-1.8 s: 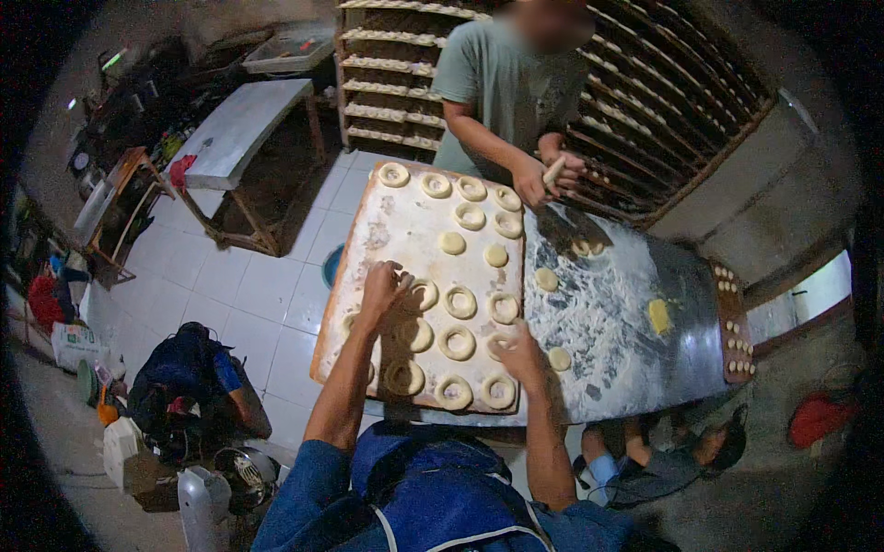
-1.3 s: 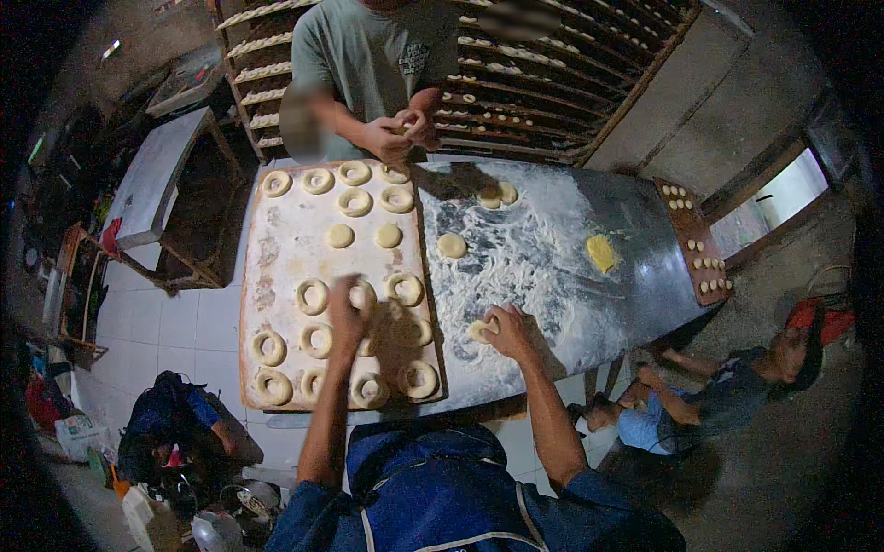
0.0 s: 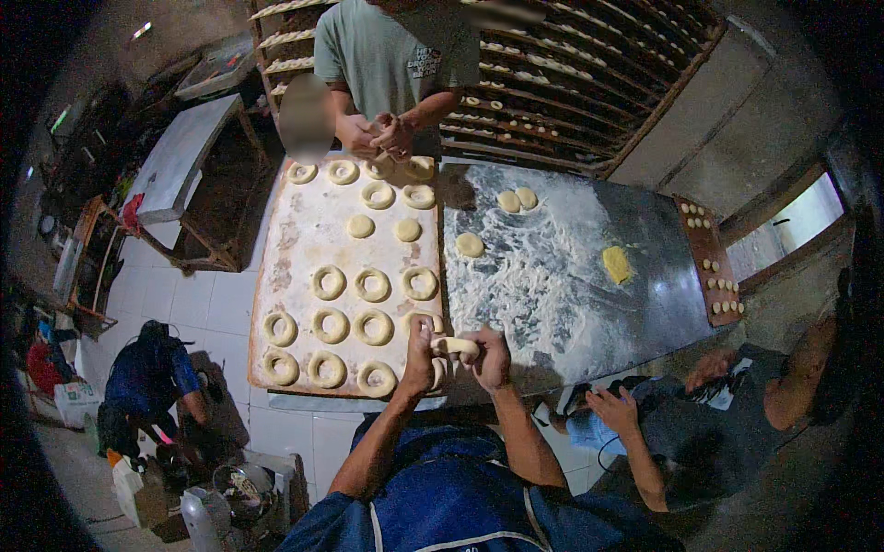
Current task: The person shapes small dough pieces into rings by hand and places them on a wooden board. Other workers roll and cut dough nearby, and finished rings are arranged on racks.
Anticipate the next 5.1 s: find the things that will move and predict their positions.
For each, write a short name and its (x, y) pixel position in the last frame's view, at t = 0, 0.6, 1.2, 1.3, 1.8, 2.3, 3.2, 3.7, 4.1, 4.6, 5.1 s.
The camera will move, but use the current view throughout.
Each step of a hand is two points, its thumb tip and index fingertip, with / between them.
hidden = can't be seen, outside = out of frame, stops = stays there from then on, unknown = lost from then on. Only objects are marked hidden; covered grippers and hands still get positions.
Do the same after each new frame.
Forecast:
small dough piece: (456, 346) (396, 350) (326, 338) (310, 336) (280, 277) (290, 282) (284, 286) stops
small dough piece: (470, 246) (470, 246) (470, 246) (470, 246) (470, 246) (470, 246) (466, 299) (447, 314) (427, 320) (396, 320) (348, 308)
left hand: (435, 331)/(434, 326) (377, 322)/(391, 339) (314, 314)/(327, 330) (305, 313)/(312, 329) (268, 267)/(269, 274) (284, 276)/(274, 270) (469, 300)/(465, 292) (432, 307)/(429, 299) (403, 301)/(411, 311) (371, 299)/(381, 311) (329, 288)/(336, 300)
right hand: (486, 325)/(458, 339) (415, 327)/(404, 335) (335, 323)/(348, 331) (311, 326)/(328, 330) (288, 286)/(301, 263) (494, 259)/(503, 246) (473, 308)/(491, 276) (472, 291)/(455, 303) (444, 294)/(429, 315) (396, 316)/(397, 304) (339, 283)/(345, 304)

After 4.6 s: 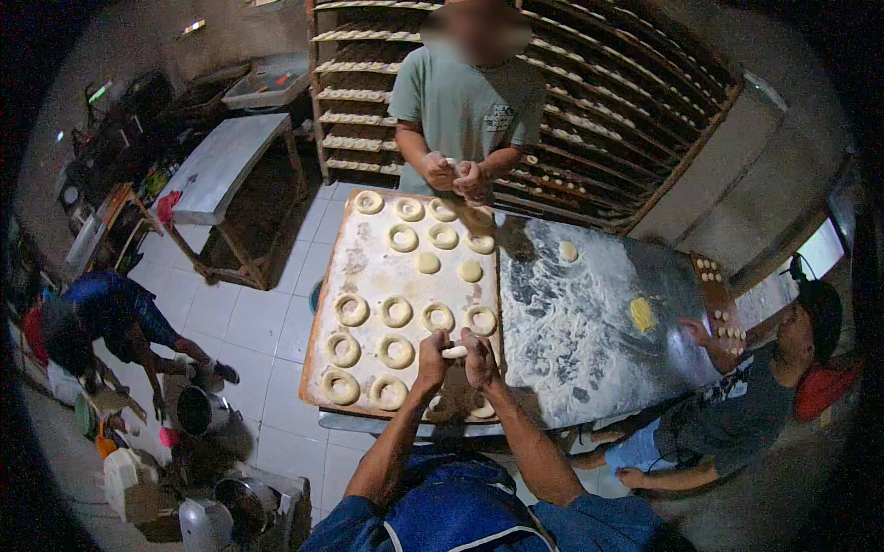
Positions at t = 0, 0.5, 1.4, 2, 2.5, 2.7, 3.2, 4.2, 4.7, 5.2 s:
small dough piece: (454, 352) (416, 337) (360, 284) (349, 282) (354, 276) stops
small dough piece: (470, 272) (470, 272) (470, 272) (470, 272) (469, 283) (541, 325) (553, 347) (506, 363) (477, 369) (438, 377)
left hand: (436, 331)/(443, 342) (397, 317)/(401, 329) (334, 273)/(329, 277) (344, 278)/(331, 271) (386, 330)/(379, 327) (400, 352)/(394, 351) (544, 352)/(538, 344) (495, 348)/(491, 354) (458, 347)/(466, 366) (427, 355)/(433, 368)
right hand: (456, 348)/(455, 338) (415, 312)/(410, 333) (383, 309)/(397, 286) (468, 294)/(476, 284) (463, 287)/(471, 282) (531, 321)/(539, 320) (546, 355)/(555, 346) (513, 347)/(502, 349) (480, 366)/(478, 359) (449, 364)/(445, 383)

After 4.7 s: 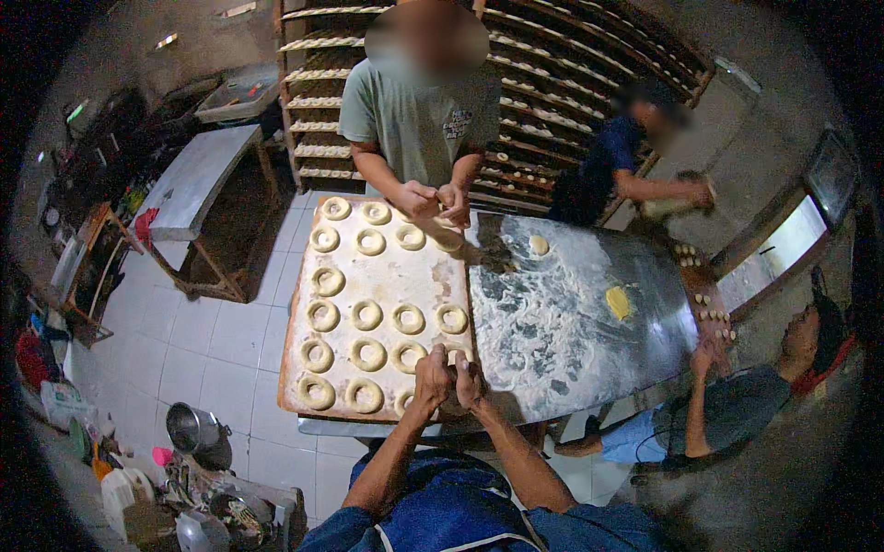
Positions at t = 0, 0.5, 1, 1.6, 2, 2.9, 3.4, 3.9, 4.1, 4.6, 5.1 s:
small dough piece: (452, 367) (410, 377) (415, 373) (443, 350) (445, 334) (407, 283) stops
left hand: (431, 346)/(440, 364) (401, 355)/(409, 368) (403, 352)/(414, 365) (417, 332)/(434, 346) (432, 320)/(433, 328) (389, 275)/(384, 271) (389, 279)/(380, 267) (290, 412)/(282, 412) (290, 401)/(276, 395) (283, 390)/(276, 388) (287, 387)/(276, 390)
right hand: (456, 364)/(454, 358) (422, 363)/(421, 382) (426, 371)/(429, 356) (450, 344)/(447, 354) (438, 328)/(444, 338) (445, 333)/(454, 312) (503, 379)/(506, 369) (515, 414)/(523, 415) (505, 415)/(523, 410) (496, 414)/(513, 411) (498, 413)/(512, 411)

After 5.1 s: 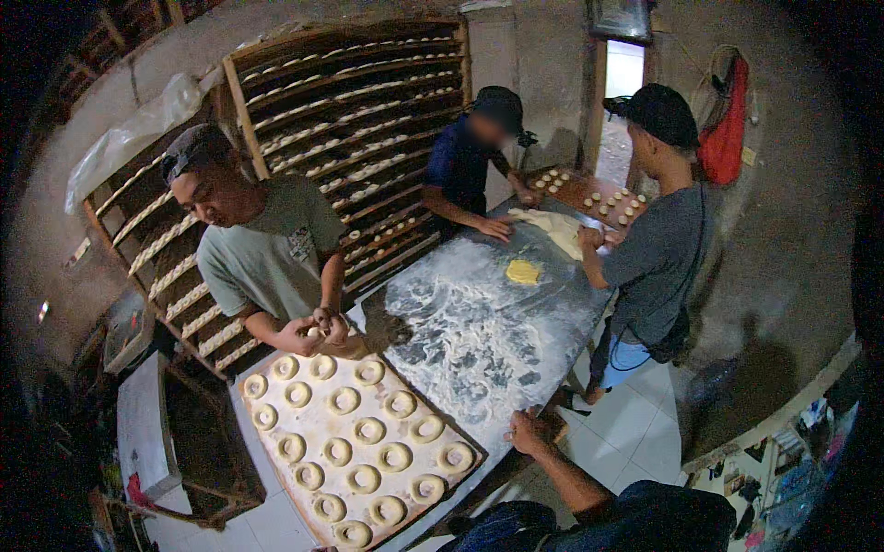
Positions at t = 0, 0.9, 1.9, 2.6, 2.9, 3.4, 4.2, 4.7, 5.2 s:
floured wooden board: (351, 435) (351, 435) (351, 435) (351, 435) (351, 435) (351, 435) (351, 435) (316, 412) (311, 264)
left hand: (336, 546)/outside outside outside outside outside/(338, 551) (329, 551)/outside outside/(329, 549) outside/(294, 544) (376, 520)/(357, 510)
right hand: (503, 436)/(511, 426) (503, 434)/(511, 430) (503, 435)/(511, 430) (503, 437)/(511, 431) (505, 435)/(512, 429) (507, 434)/(513, 427) (502, 434)/(497, 428) (494, 382)/(465, 396) (446, 476)/(429, 467)

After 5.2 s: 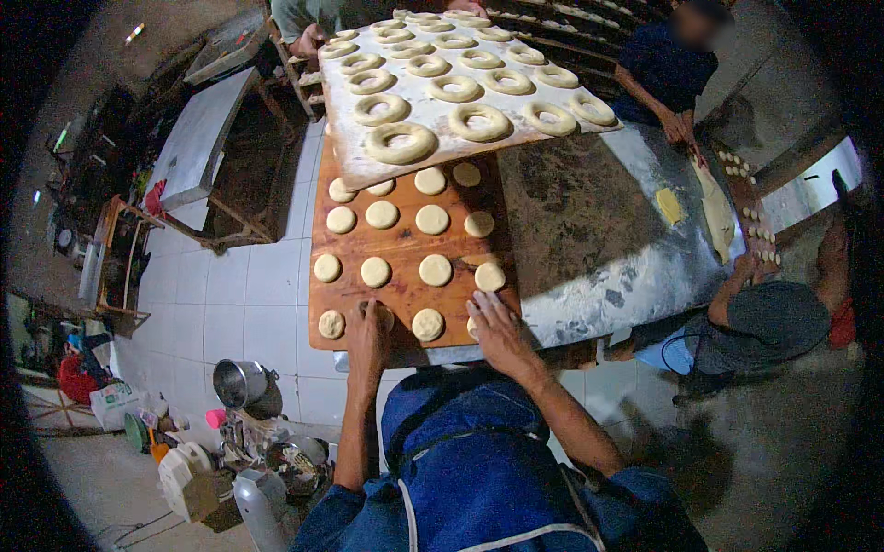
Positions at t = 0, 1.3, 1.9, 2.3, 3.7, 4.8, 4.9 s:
small dough piece: (475, 327) (581, 284) (571, 293) (577, 288) (568, 289) (520, 302) (518, 304)
small dough piece: (374, 322) (548, 284) stops
left hand: (382, 320)/(373, 299) (579, 291)/(572, 287) (572, 296)/(563, 286) (578, 294)/(572, 284) (560, 273)/(564, 269) (507, 276)/(515, 290) (494, 278)/(510, 287)
right hand: (484, 326)/(477, 304) (586, 289)/(591, 280) (577, 299)/(585, 278) (579, 293)/(584, 279) (583, 283)/(567, 279) (522, 284)/(522, 308) (530, 284)/(522, 306)

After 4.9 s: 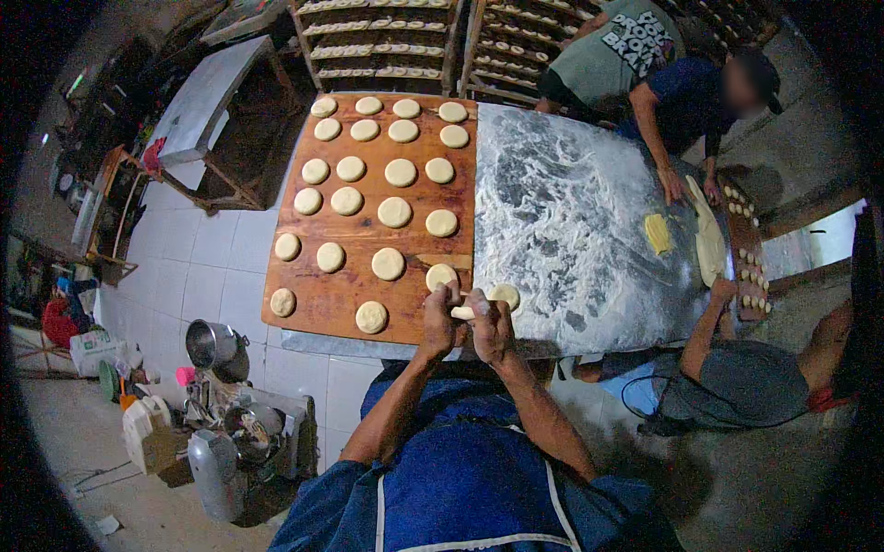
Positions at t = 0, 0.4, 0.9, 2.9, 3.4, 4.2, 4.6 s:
small dough piece: (463, 313) (465, 319) (452, 333) (439, 322) stops
small dough piece: (504, 297) (504, 297) (504, 297) (541, 266) (527, 291) (505, 297) (497, 301)
small dough piece: (441, 277) (441, 277) (441, 277) (516, 241) stops
left hand: (442, 282)/(458, 294) (452, 289)/(456, 302) (434, 303)/(450, 310) (529, 271)/(521, 251) (526, 286)/(520, 269) (487, 272)/(492, 285) (488, 275)/(488, 295)
right hand: (473, 296)/(467, 316) (469, 299)/(470, 319) (458, 316)/(461, 338) (544, 273)/(557, 261) (531, 299)/(544, 265) (519, 283)/(507, 286) (513, 286)/(499, 288)

